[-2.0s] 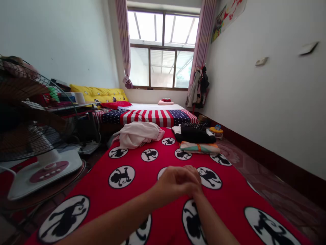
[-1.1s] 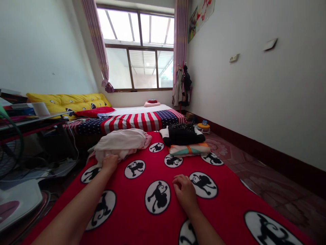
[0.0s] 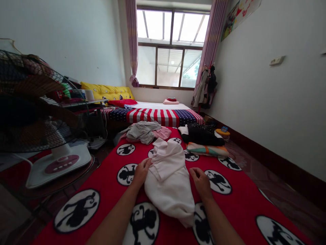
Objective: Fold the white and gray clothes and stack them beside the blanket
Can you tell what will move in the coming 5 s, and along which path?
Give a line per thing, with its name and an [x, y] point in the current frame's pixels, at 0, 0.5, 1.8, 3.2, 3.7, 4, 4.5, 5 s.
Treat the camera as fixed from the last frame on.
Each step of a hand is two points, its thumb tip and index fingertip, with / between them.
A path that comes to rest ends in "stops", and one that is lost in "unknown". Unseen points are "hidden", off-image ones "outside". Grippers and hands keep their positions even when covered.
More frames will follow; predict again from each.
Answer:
white button-up shirt: [170, 178] [169, 173] [170, 178] [174, 166] [176, 152] [180, 169] [184, 168] [176, 135]
left hand: [151, 161]/[152, 160] [144, 161]/[146, 158] [150, 165]/[153, 163] [148, 164]/[152, 162] [145, 161]/[147, 158] [151, 163]/[152, 161] [154, 179]/[161, 175] [136, 108]/[138, 106]
right hand: [191, 168]/[190, 172] [149, 190]/[155, 168] [177, 161]/[181, 149] [170, 182]/[166, 183] [198, 137]/[195, 134] unknown

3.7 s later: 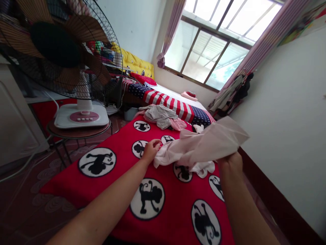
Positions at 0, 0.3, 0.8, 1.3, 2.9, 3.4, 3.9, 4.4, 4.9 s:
white button-up shirt: [196, 148] [192, 164] [193, 165] [204, 132] [171, 179] [165, 176] [177, 168] [172, 171] [178, 171]
left hand: [159, 144]/[162, 141] [166, 148]/[166, 146] [164, 163]/[171, 162] [175, 89]/[175, 88] [154, 141]/[154, 136] [163, 137]/[160, 133] [166, 121]/[167, 110] [144, 149]/[142, 140] [139, 190]/[155, 178]

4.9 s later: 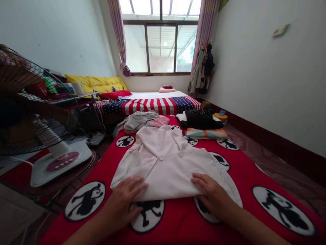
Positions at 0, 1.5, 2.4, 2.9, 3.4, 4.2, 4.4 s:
left hand: [137, 205]/[148, 185] [147, 150]/[146, 146] [148, 141]/[147, 140] [128, 161]/[131, 161] [135, 159]/[143, 160] [136, 144]/[131, 148] [132, 141]/[131, 146]
right hand: [203, 195]/[190, 182] [182, 155]/[181, 155] [183, 157]/[181, 157] stops

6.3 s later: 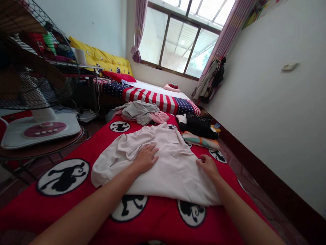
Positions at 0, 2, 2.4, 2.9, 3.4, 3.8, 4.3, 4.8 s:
white button-up shirt: [160, 165] [159, 169] [156, 155] [156, 156] [161, 143] [157, 141] [154, 141] [154, 157]
right hand: [197, 160]/[198, 157] [215, 131]/[213, 133] [196, 164]/[196, 162] [189, 187]/[187, 175] [194, 145]/[194, 146] [165, 157]/[163, 148] [176, 134]/[173, 137] [172, 167]/[174, 174]

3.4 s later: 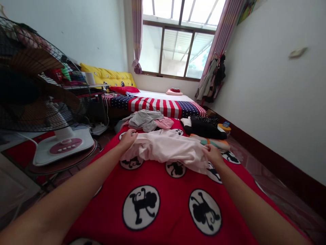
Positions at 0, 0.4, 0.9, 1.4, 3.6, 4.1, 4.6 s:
white button-up shirt: [167, 148] [163, 147] [160, 148] [161, 163] [166, 184] [163, 179] [164, 183]
left hand: [141, 134]/[139, 134] [153, 164]/[157, 152] [142, 158]/[142, 147] [119, 157]/[120, 160] [146, 147]/[141, 138] [144, 131]/[146, 125] [163, 173]/[165, 161]
right hand: [201, 148]/[201, 148] [173, 162]/[170, 153] [180, 139]/[178, 141] [180, 173]/[183, 180] unknown

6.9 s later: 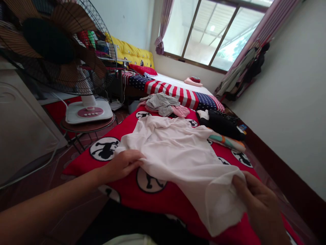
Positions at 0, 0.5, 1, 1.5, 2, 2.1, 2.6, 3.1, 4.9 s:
white button-up shirt: [176, 155] [172, 148] [172, 145] [181, 146] [180, 149] [177, 148] [175, 153] [176, 158] [171, 143]
left hand: [143, 161]/[144, 164] [156, 135]/[156, 135] [154, 148]/[155, 140] [158, 134]/[156, 133] [163, 162]/[168, 146] [175, 176]/[181, 153] [172, 185]/[178, 188] [163, 201]/[177, 198] unknown
right hand: [233, 177]/[230, 174] [201, 156]/[205, 151] [194, 162]/[195, 157] [214, 147]/[214, 148] [205, 148]/[204, 154] [198, 151]/[198, 156] [217, 202]/[220, 189] [232, 194]/[232, 191] [214, 154]/[215, 156]

